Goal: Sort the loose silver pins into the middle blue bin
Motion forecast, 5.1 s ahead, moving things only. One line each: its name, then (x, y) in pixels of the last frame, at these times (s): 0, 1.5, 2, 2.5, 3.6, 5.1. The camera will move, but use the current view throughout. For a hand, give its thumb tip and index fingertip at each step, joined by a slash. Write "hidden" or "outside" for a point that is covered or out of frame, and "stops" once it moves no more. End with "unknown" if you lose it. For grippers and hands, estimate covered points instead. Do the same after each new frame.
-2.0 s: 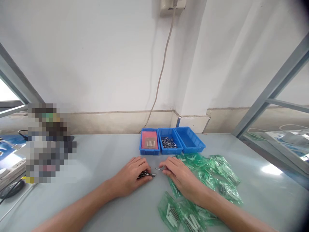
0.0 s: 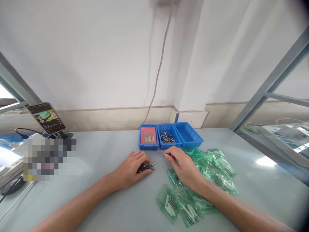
silver pin: (165, 153) (174, 143) hidden hidden hidden hidden
silver pin: hidden hidden hidden (155, 168) (161, 162) (165, 159)
right hand: (167, 154)/(166, 159) (177, 138)/(175, 147) (160, 177)/(157, 174) (160, 174)/(155, 173) (163, 168)/(158, 167) (167, 157)/(166, 161)

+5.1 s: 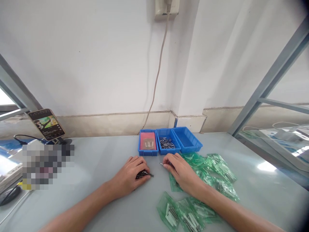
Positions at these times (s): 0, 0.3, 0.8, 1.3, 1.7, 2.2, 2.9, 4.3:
silver pin: (164, 164) (164, 162) (164, 158) (163, 159) (165, 155) (166, 160) (169, 153) (165, 155)
right hand: (166, 163)/(166, 167) (167, 161)/(164, 164) (167, 160)/(166, 162) (167, 160)/(164, 161) (170, 157)/(165, 159) (167, 160)/(166, 162) (170, 156)/(168, 158) (168, 155)/(167, 161)

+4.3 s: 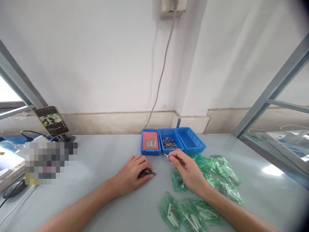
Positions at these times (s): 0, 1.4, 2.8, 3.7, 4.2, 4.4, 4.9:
silver pin: hidden (154, 174) (165, 162) (167, 163) (167, 157) (168, 157) (170, 161)
right hand: (171, 156)/(169, 161) (161, 185)/(155, 180) (170, 161)/(165, 162) (171, 162)/(169, 164) (172, 158)/(169, 163) (172, 158)/(169, 161) (171, 162)/(172, 163)

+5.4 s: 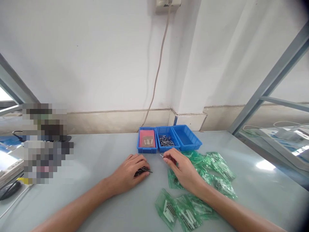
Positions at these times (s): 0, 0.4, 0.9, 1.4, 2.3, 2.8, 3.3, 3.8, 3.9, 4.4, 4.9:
silver pin: (164, 157) (163, 155) (163, 159) (166, 150) (163, 153) (169, 147) hidden hidden hidden hidden hidden
right hand: (167, 157)/(165, 161) (167, 155)/(165, 160) (166, 158)/(166, 161) (167, 151)/(165, 156) (166, 153)/(166, 159) (169, 146)/(172, 155) (160, 169)/(158, 172) (158, 180)/(151, 177) (158, 179)/(150, 175) (158, 178)/(149, 174) (159, 170)/(156, 174)

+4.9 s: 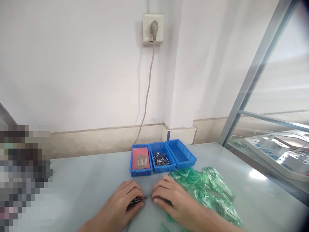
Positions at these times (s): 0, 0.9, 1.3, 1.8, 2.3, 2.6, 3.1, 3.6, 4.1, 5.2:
silver pin: (149, 197) (154, 189) (156, 184) (159, 182) (158, 177) (161, 169) (161, 171) (164, 167) hidden hidden
left hand: (142, 201)/(144, 202) (142, 204)/(144, 203) (141, 203)/(144, 202) (141, 204)/(144, 201) (141, 204)/(144, 201) (141, 204)/(144, 200) (143, 209)/(140, 188) (143, 203)/(140, 196) (142, 202)/(143, 200) (143, 202)/(144, 200)
right hand: (155, 199)/(152, 205) (160, 191)/(160, 194) (162, 183)/(157, 186) (163, 182)/(162, 185) (161, 179)/(161, 183) (163, 170)/(160, 177) (162, 172)/(164, 180) (165, 166)/(167, 176) (153, 213)/(148, 213) (154, 202)/(148, 204)

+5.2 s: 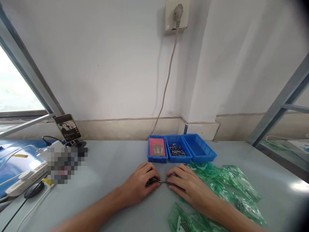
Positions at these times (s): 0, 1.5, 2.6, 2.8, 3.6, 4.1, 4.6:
silver pin: (164, 182) (178, 153) hidden hidden hidden hidden hidden
silver pin: hidden hidden (161, 180) (164, 181) (171, 168) (173, 166) (173, 163)
left hand: (160, 182)/(160, 181) (158, 183)/(160, 181) (158, 182)/(159, 181) (158, 182)/(158, 180) (159, 184)/(159, 185) (160, 187)/(165, 186) (159, 185)/(159, 185)
right hand: (169, 185)/(165, 186) (182, 154)/(179, 158) (169, 188)/(161, 186) (170, 182)/(165, 183) (177, 168)/(174, 170) (178, 166)/(176, 169) (179, 166)/(176, 166)

